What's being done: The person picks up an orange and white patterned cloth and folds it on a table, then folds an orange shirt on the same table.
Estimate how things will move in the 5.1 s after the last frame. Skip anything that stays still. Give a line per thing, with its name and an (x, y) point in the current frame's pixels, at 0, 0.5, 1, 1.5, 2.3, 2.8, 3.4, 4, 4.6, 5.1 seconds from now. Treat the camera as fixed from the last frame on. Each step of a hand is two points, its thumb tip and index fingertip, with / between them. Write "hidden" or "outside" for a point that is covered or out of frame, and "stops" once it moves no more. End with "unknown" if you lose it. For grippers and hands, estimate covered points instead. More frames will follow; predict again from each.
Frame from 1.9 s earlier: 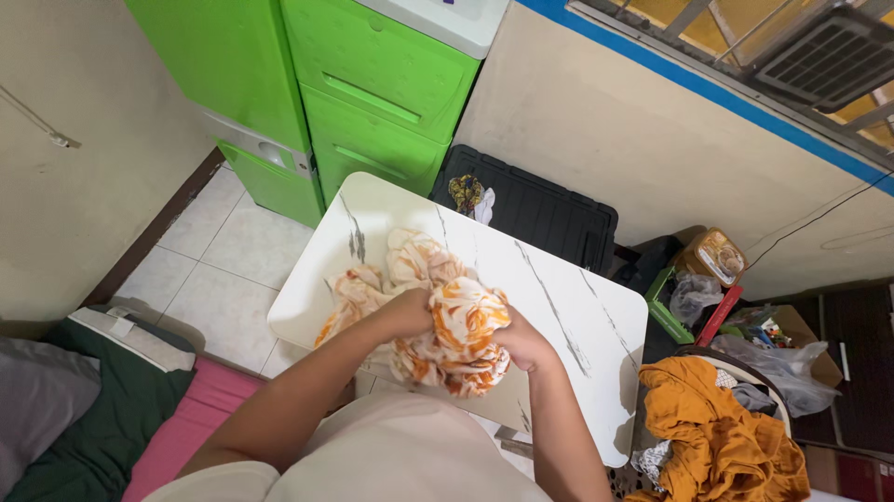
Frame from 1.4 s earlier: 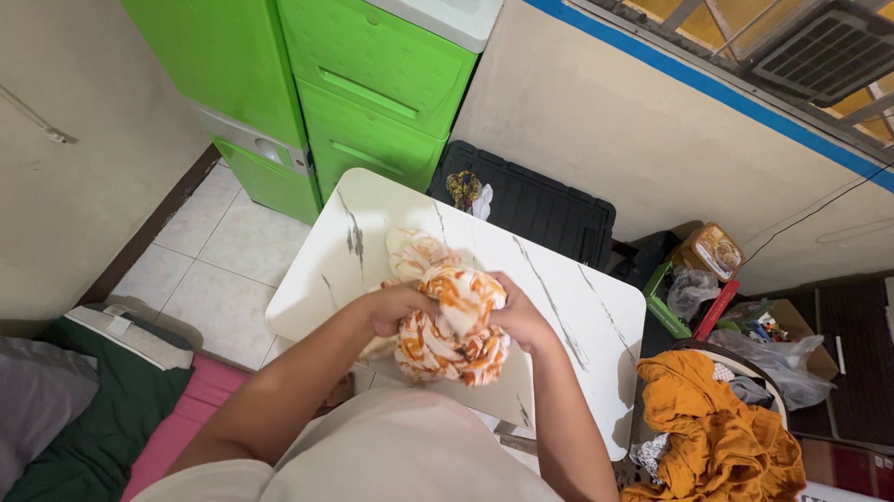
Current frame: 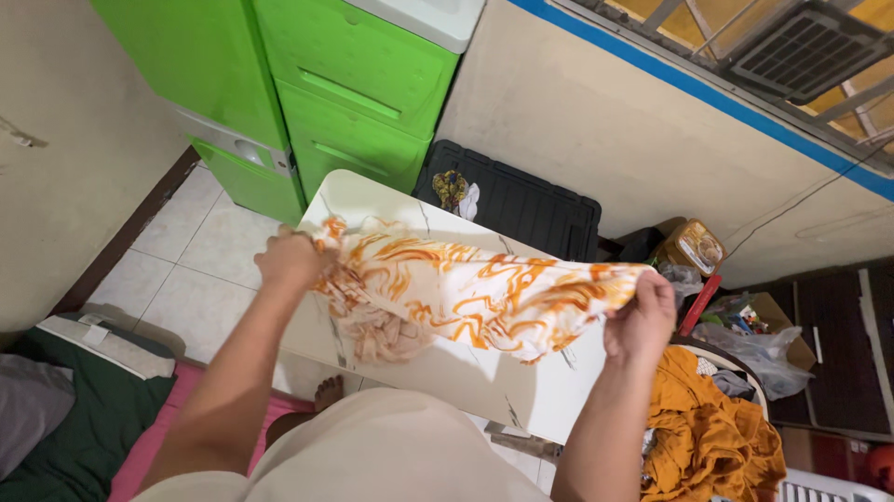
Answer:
orange and white patterned cloth: (454, 296) (408, 294) (421, 284) (418, 310) (393, 252) (367, 279) (369, 289) (482, 231) (419, 315) (491, 315)
left hand: (340, 254)/(316, 247) (465, 266)/(465, 275) (398, 224)/(415, 219) (439, 241)/(453, 240) (414, 207)/(416, 178) (371, 266)/(363, 261) (395, 329)/(402, 309) (461, 180)/(461, 167) (580, 231)/(581, 221) (537, 299)/(546, 288)
right hand: (652, 273)/(646, 275) (481, 286)/(502, 264) (533, 280)/(539, 276) (434, 344)/(416, 325) (460, 268)/(468, 238) (416, 333)/(417, 306) (409, 308)/(410, 305) (583, 242)/(626, 209) (486, 255)/(499, 237) (596, 258)/(585, 238)

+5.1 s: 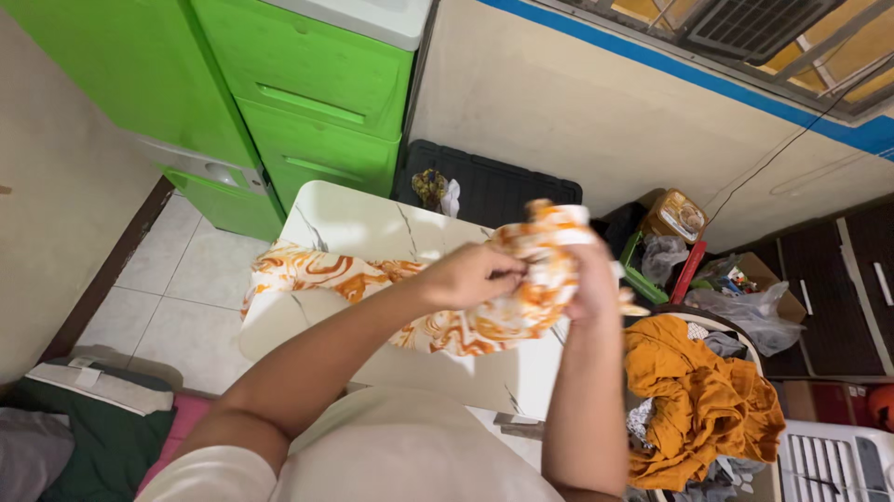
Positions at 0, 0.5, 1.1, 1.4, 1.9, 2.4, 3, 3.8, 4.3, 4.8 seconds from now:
orange and white patterned cloth: (468, 307) (416, 270) (427, 291) (417, 277) (407, 289) (415, 298) (368, 308) (377, 308) (390, 297) (391, 305)
left hand: (511, 285)/(519, 274) (452, 255)/(462, 254) (421, 254)/(424, 247) (439, 271)/(446, 268) (433, 266)/(440, 266) (431, 276)/(432, 291) (376, 259)/(395, 269) (399, 274)/(415, 281) (415, 265)/(430, 271) (430, 276)/(442, 283)
right hand: (564, 238)/(552, 219) (467, 283)/(465, 265) (496, 304)/(468, 286) (478, 294)/(469, 277) (454, 309)/(452, 286) (465, 313)/(442, 284) (413, 372)/(417, 318) (448, 279)/(446, 266) (489, 262)/(485, 251) (434, 315)/(435, 288)

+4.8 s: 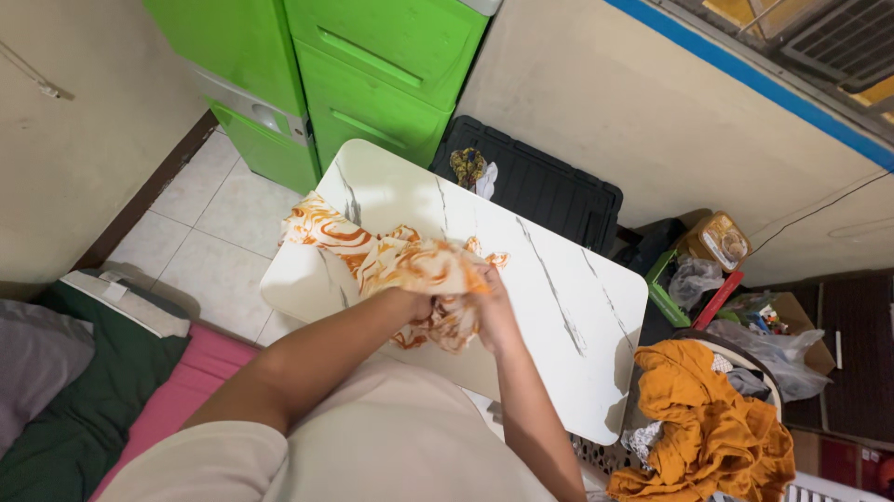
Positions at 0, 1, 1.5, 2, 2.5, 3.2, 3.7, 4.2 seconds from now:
orange and white patterned cloth: (416, 276) (512, 256) (476, 275) (476, 274) (476, 269) (475, 278) (472, 269) (461, 270)
left hand: (459, 255)/(470, 265) (375, 198)/(380, 151) (464, 257)/(475, 254) (464, 270)/(478, 249) (446, 297)/(444, 292) (452, 315)/(436, 315) (447, 245)/(456, 240) (407, 271)/(394, 260)
right hand: (458, 294)/(463, 268) (687, 281)/(703, 275) (494, 277)/(503, 283) (492, 289)/(504, 277) (560, 267)/(554, 267) (558, 273)/(547, 250) (466, 291)/(472, 270) (461, 298)/(468, 296)

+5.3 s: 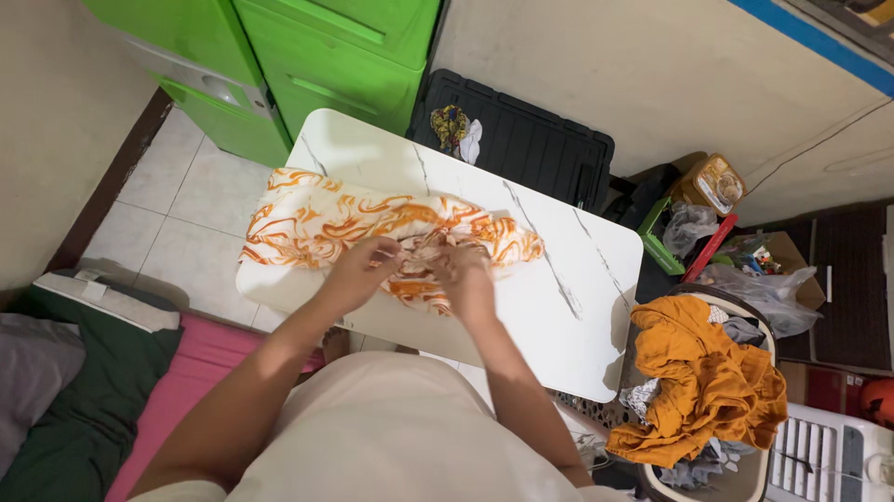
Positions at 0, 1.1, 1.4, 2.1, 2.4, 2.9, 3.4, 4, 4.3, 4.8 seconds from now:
orange and white patterned cloth: (394, 234) (399, 253) (382, 247) (387, 247) (351, 245) (116, 361) outside outside outside outside
left hand: (397, 261)/(396, 247) (361, 319)/(377, 320) (415, 307)/(427, 298) (379, 295)/(403, 289) (350, 293)/(347, 285) outside outside outside outside outside
right hand: (433, 271)/(439, 254) (527, 281)/(524, 277) (501, 266)/(513, 267) (469, 263)/(461, 259) (422, 272)/(411, 258) (191, 228)/(178, 230) (23, 490)/outside outside outside outside

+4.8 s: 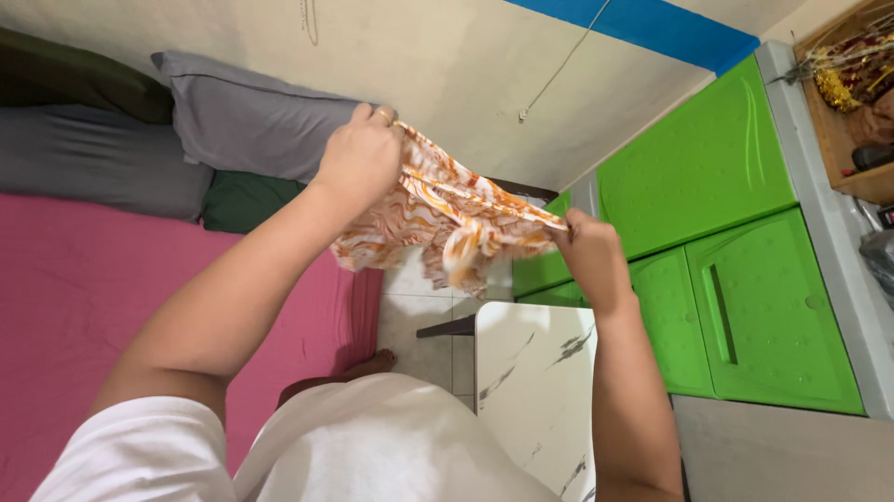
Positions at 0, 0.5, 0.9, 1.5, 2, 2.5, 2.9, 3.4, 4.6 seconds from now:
orange and white patterned cloth: (444, 212) (429, 233) (441, 273) (428, 281) (452, 277) (453, 303) (437, 319) (432, 320) (453, 231)
left hand: (395, 146)/(388, 147) (399, 150)/(393, 138) (491, 207)/(485, 214) (442, 224)/(452, 239) (473, 266)/(481, 241) (487, 333)/(493, 298) (480, 261)/(467, 275) (472, 267)/(461, 271) (410, 165)/(414, 154)
right hand: (551, 225)/(568, 227) (543, 231)/(553, 223) (512, 217)/(516, 197) (541, 257)/(541, 246) (556, 271)/(564, 265) (492, 271)/(470, 253) (423, 330)/(419, 300) (421, 358)/(408, 325) (597, 230)/(602, 216)

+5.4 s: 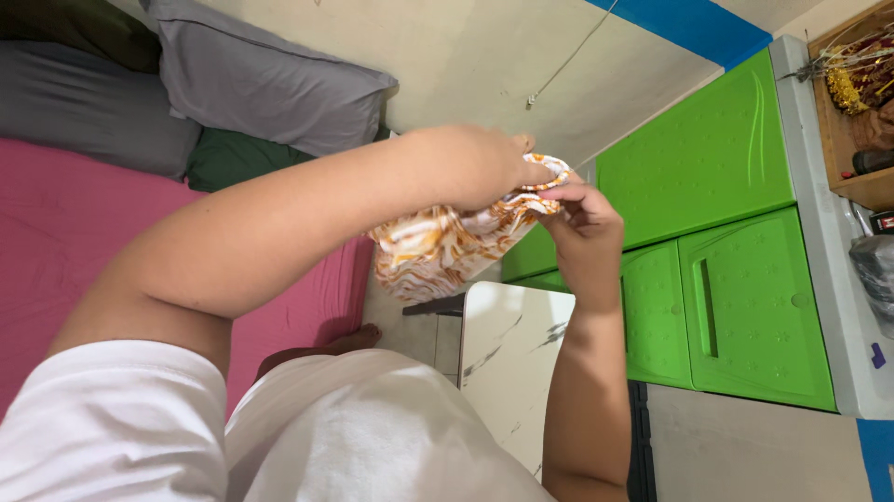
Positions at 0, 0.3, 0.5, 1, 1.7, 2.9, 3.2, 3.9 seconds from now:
orange and white patterned cloth: (454, 237) (481, 217) (492, 217) (501, 231) (530, 200) (584, 405) (545, 430) (537, 431)
left hand: (484, 193)/(552, 179) (430, 138)/(428, 146) (413, 262)/(410, 277) (456, 238)/(475, 245) (415, 124)/(413, 106) (511, 430)/(520, 429) (477, 477)/(490, 478) (498, 462)/(506, 461)
right hand: (542, 210)/(547, 190) (569, 197)/(588, 180) (584, 199)/(606, 182) (604, 219)/(631, 206) (723, 251)/(752, 255) outside outside outside

